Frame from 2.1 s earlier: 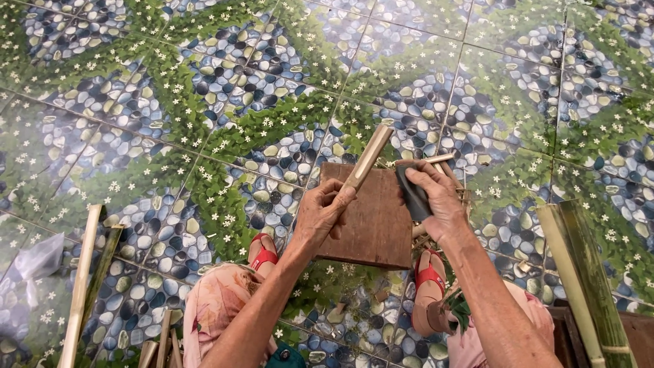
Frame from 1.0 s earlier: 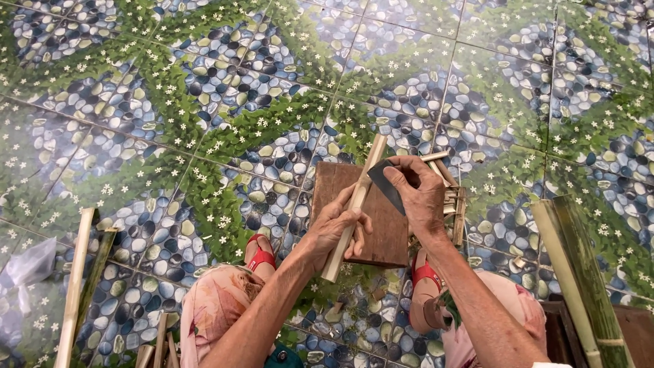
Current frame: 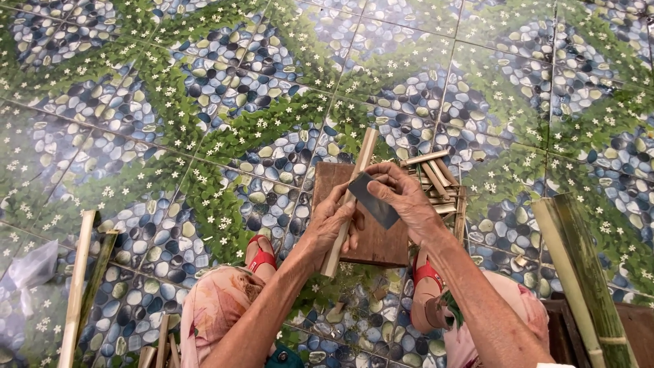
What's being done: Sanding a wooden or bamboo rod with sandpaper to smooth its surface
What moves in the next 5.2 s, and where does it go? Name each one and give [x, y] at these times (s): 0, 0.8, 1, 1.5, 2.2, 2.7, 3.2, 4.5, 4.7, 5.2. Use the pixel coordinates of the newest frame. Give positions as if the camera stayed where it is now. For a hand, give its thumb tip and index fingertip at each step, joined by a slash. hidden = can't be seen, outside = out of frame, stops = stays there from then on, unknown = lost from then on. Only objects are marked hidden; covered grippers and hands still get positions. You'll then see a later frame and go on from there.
flat bamboo strip: [349, 202] [360, 197] [365, 199] [362, 203] [341, 211] [339, 212] [339, 213] [343, 224] stops
dark sandpaper piece: [373, 200] [379, 193] [399, 174] [404, 170] [406, 166] [392, 171] [381, 190] [393, 195] [383, 195] [388, 195]
left hand: [349, 201]/[357, 184] [357, 211]/[363, 191] [360, 214]/[370, 194] [356, 220]/[368, 198] [352, 205]/[356, 216] [350, 203]/[350, 220] [358, 209]/[350, 221] [358, 214]/[354, 243] [359, 215]/[349, 239] [351, 211]/[347, 240]
right hand: [367, 183]/[369, 170] [374, 181]/[381, 175] [394, 169]/[403, 164] [396, 165]/[409, 156] [395, 164]/[405, 159] [372, 183]/[389, 169] [383, 179]/[384, 157] [394, 181]/[368, 177] [382, 183]/[369, 182] [390, 182]/[368, 176]

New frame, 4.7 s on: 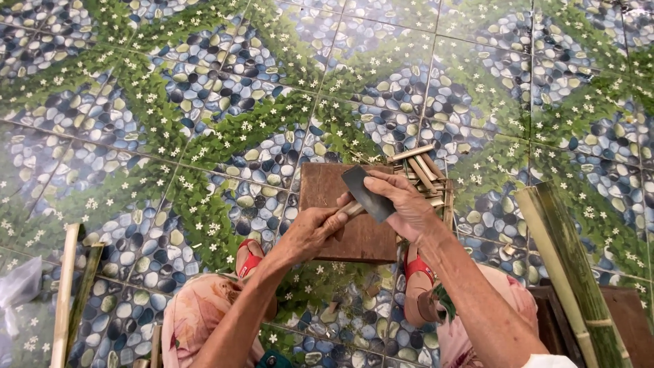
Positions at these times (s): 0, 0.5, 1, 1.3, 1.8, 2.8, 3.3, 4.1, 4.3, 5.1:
flat bamboo strip: [327, 225] [326, 223] [296, 195] [304, 204] [292, 207] [305, 206] [313, 196] [330, 213] [330, 215] [322, 215]
dark sandpaper piece: [368, 193] [373, 192] [333, 253] [340, 257] [344, 266] [338, 255] [351, 237] [371, 187] [373, 191] [367, 195]
left hand: [345, 214]/[337, 238] [337, 210]/[335, 240] [292, 176]/[293, 160] [277, 171]/[274, 156] [252, 166]/[255, 142] [251, 168]/[276, 157] [300, 180]/[311, 176] [346, 205]/[345, 213] [346, 206]/[345, 217] [338, 205]/[337, 219]
right hand: [366, 181]/[354, 180] [373, 180]/[352, 174] [321, 245]/[317, 246] [328, 243]/[325, 244] [326, 251]/[321, 261] [327, 243]/[323, 235] [337, 233]/[331, 228] [367, 170]/[364, 172] [366, 176]/[364, 176] [367, 176]/[365, 175]

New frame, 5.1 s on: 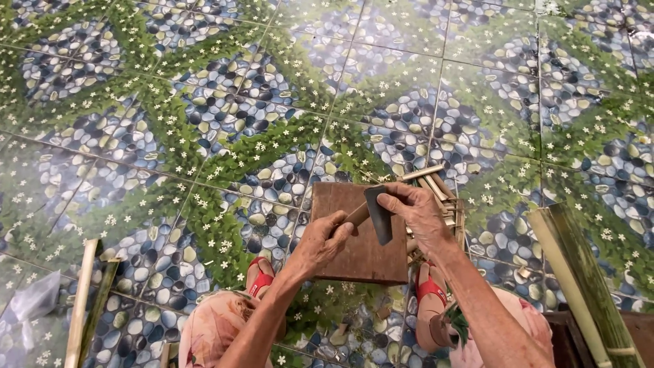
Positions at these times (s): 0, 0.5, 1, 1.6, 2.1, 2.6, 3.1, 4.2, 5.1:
flat bamboo strip: [334, 233] [332, 232] [320, 237] [336, 238] [327, 244] [321, 243] [321, 240] [324, 238] [327, 241]
dark sandpaper piece: [379, 214] [382, 214] [385, 213] [388, 217] [388, 220] [383, 217] [383, 214] [383, 212] [390, 224]
right hand: [379, 195]/[377, 194] [381, 197]/[380, 196] [380, 192]/[380, 196] [381, 200]/[379, 197] [385, 202]/[381, 201] [382, 195]/[378, 201] [381, 192]/[379, 196] [382, 192]/[382, 194] [391, 203]/[387, 202]

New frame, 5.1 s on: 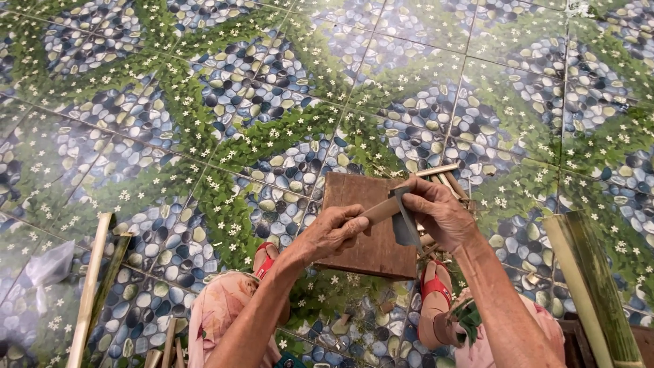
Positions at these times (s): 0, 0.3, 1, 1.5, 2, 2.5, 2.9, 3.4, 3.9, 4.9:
dark sandpaper piece: [404, 217] [401, 215] [400, 210] [398, 209] [399, 210] [396, 212] [394, 207] [404, 199] [401, 201] [397, 205]
left hand: [366, 215]/[364, 231] [366, 216]/[364, 230] [370, 217]/[365, 225] [368, 216]/[361, 222] [371, 217]/[366, 218] [372, 214]/[368, 216] [375, 213]/[370, 216] [366, 205]/[365, 213] [363, 202]/[364, 209] [360, 200]/[362, 209]
right hand: [407, 196]/[403, 195] [399, 196]/[399, 196] [398, 191]/[396, 193] [394, 191]/[393, 191] [397, 192]/[395, 190] [394, 195]/[391, 192] [392, 191]/[396, 188] [407, 183]/[408, 181] [405, 185]/[404, 184] [400, 189]/[400, 186]

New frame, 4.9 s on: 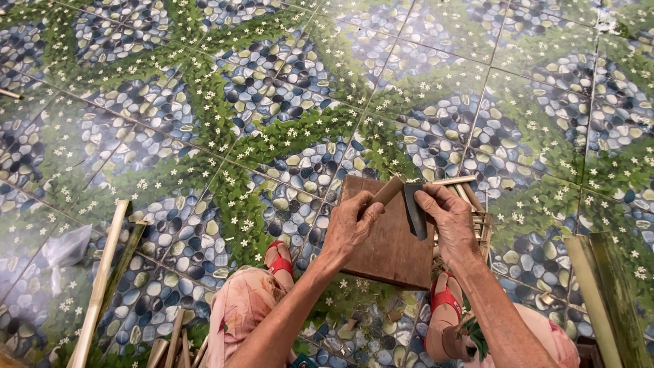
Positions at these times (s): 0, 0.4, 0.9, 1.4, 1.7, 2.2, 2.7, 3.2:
flat bamboo strip: [350, 222] [351, 223] [352, 222] [338, 219] [319, 207] [354, 198] [347, 222] [353, 224]
dark sandpaper piece: [415, 211] [415, 208] [416, 209] [369, 245] [361, 253] [395, 226] [411, 224] [448, 194]
left hand: [378, 202]/[379, 211] [379, 202]/[380, 210] [378, 197]/[379, 206] [332, 177]/[337, 171] [291, 172]/[292, 163] [324, 173]/[288, 140] [362, 231]/[368, 220] [377, 216]/[373, 218]
right hand: [419, 194]/[419, 192] [422, 194]/[420, 193] [420, 194]/[419, 192] [371, 232]/[366, 228] [355, 247]/[349, 244] [391, 228]/[388, 218] [408, 224]/[404, 217] [449, 182]/[451, 178]

